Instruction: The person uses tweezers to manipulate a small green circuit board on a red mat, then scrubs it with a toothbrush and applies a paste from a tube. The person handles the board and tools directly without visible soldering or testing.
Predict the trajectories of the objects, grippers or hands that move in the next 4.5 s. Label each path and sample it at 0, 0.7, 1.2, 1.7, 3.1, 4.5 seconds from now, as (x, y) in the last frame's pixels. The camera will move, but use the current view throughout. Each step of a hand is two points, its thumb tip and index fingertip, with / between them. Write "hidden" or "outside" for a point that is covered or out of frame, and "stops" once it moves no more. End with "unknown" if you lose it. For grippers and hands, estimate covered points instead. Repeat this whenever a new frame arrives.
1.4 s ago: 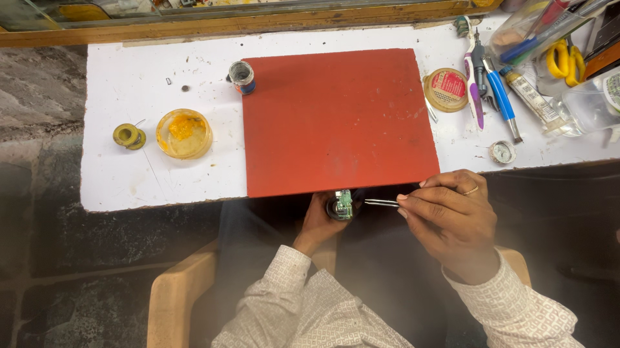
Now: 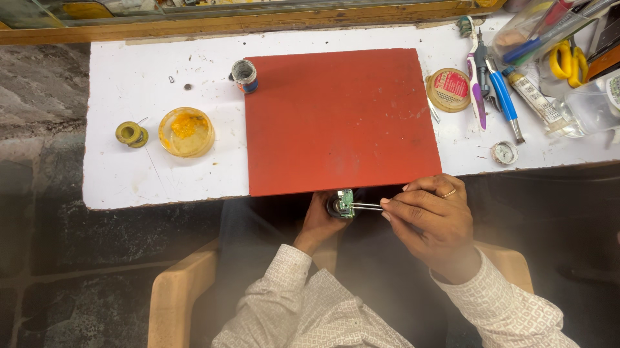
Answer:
metal tweezers: (371, 207) (371, 207) (371, 207) (371, 207) (406, 179) (374, 197)
hot air gun with round metal nozzle: (336, 206) (336, 206) (336, 206) (336, 206) (320, 203) (299, 223)
left hand: (355, 212)/(347, 191) (354, 214)/(337, 187) (355, 213)/(341, 190) (356, 214)/(346, 195) (338, 209)/(325, 187) (334, 213)/(328, 202)
right hand: (385, 211)/(384, 202) (384, 211)/(384, 202) (384, 210)/(385, 203) (385, 210)/(384, 203) (422, 185)/(424, 178) (388, 200)/(389, 190)

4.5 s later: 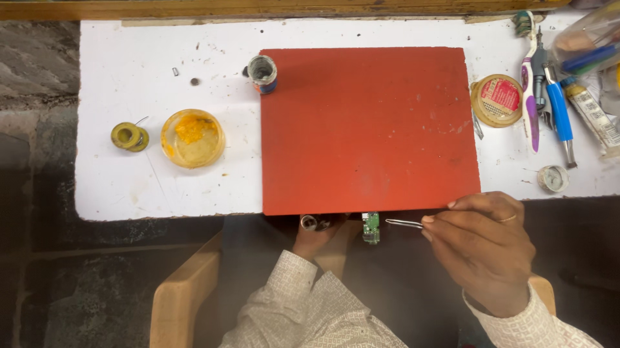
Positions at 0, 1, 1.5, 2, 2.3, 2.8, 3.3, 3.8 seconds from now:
hot air gun with round metal nozzle: (311, 223) (341, 217) (343, 217) stops
left hand: (349, 215)/(343, 203) (355, 220)/(344, 196) (362, 223)/(354, 194) (365, 223)/(357, 196) (359, 224)/(348, 195) stops
right hand: (424, 226)/(428, 219) (417, 232)/(420, 226) stops

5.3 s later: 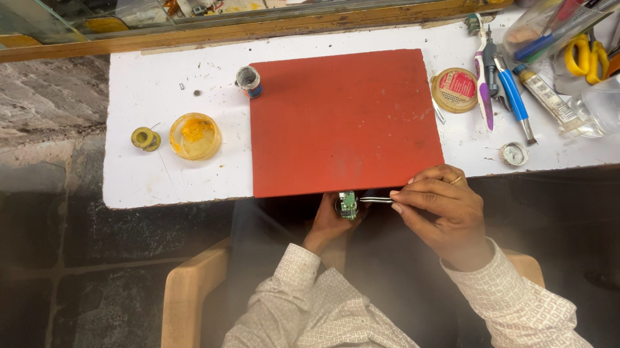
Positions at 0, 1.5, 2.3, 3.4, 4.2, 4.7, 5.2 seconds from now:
right hand: (394, 205)/(395, 193) (389, 211)/(389, 201) (396, 207)/(395, 195) (396, 210)/(394, 204) (390, 211)/(388, 204) stops

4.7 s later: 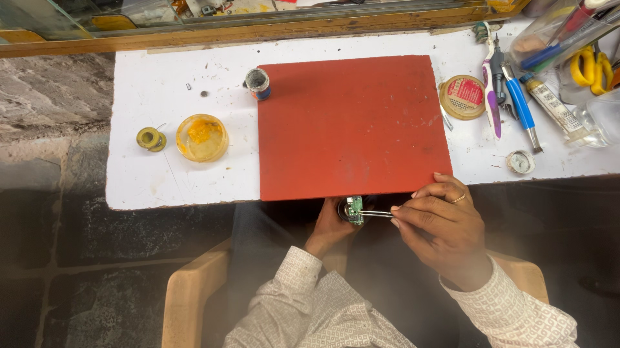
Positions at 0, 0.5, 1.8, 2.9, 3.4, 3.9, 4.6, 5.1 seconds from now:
metal tweezers: (380, 214) (380, 214) (473, 245) (421, 225) (407, 203) (391, 211) stops
hot air gun with round metal nozzle: (346, 210) (345, 210) (345, 215) (351, 216) (352, 221) stops
left hand: (368, 219)/(349, 187) (370, 219)/(357, 190) (369, 220)/(359, 218) (371, 224)/(358, 197) (363, 225)/(356, 205) (366, 232)/(356, 210) stops
right hand: (397, 217)/(395, 210) (396, 217)/(395, 210) (483, 262)/(491, 244) (438, 231)/(443, 222) (419, 210)/(423, 197) (409, 215)/(409, 209) stops

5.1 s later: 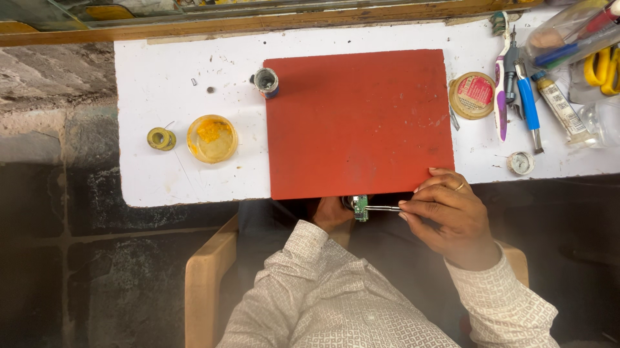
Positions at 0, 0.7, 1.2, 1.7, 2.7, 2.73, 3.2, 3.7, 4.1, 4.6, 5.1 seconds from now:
metal tweezers: (387, 209) (386, 209) (387, 210) (386, 209) (400, 214) (405, 215) (438, 252) (427, 258) (405, 255) (431, 221) (413, 202)
right hand: (403, 211)/(403, 205) (403, 212)/(403, 205) (403, 212)/(403, 206) (403, 212)/(403, 205) (411, 222)/(419, 213) (413, 225)/(420, 215) (433, 258)/(441, 244) (419, 259)/(421, 246) (401, 257)/(413, 250) (416, 219)/(421, 211) (398, 209)/(402, 201)

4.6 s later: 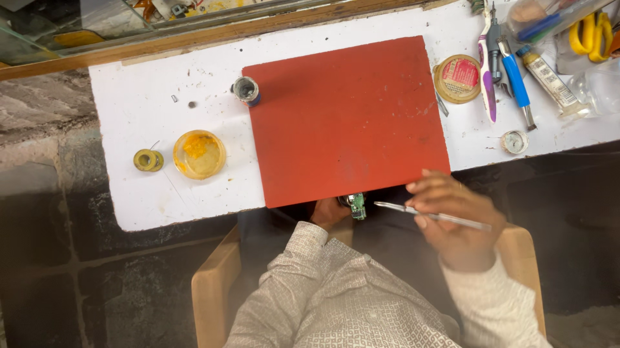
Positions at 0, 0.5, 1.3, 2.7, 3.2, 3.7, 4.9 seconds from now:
metal tweezers: (428, 215) (409, 196) (408, 198) (408, 200) (410, 199) (408, 200) (424, 191)
right hand: (413, 214)/(417, 206) (394, 205)/(397, 197) (394, 205)/(396, 199) (394, 208)/(396, 203) (395, 207)/(397, 201) (395, 207)/(397, 201) (411, 197)/(416, 187)

